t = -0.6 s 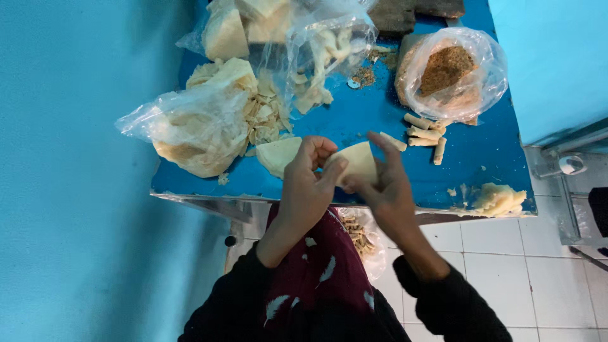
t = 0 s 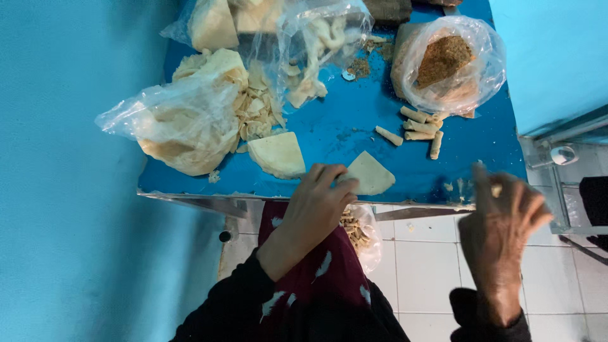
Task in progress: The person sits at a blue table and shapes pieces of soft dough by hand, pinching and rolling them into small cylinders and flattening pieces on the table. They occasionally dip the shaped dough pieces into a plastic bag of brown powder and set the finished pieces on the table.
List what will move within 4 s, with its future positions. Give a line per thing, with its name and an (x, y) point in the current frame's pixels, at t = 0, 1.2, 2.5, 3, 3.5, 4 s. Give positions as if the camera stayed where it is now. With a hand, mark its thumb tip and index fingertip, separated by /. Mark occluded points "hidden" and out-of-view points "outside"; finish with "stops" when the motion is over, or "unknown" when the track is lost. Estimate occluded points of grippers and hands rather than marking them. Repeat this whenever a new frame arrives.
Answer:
thin stack of pale dough wrappers: (369, 175) (369, 164) (294, 150) (284, 152) stops
single translucent dough wrapper: hidden hidden (404, 158) (376, 177) stops
left hand: (353, 199)/(353, 184) (375, 181)/(365, 169) (290, 143)/(295, 123) (360, 207)/(367, 182) stops
right hand: (489, 214)/(474, 167) (384, 174)/(397, 150) (408, 154)/(429, 130) (499, 232)/(479, 198) (408, 177)/(373, 156) (447, 152)/(413, 147)

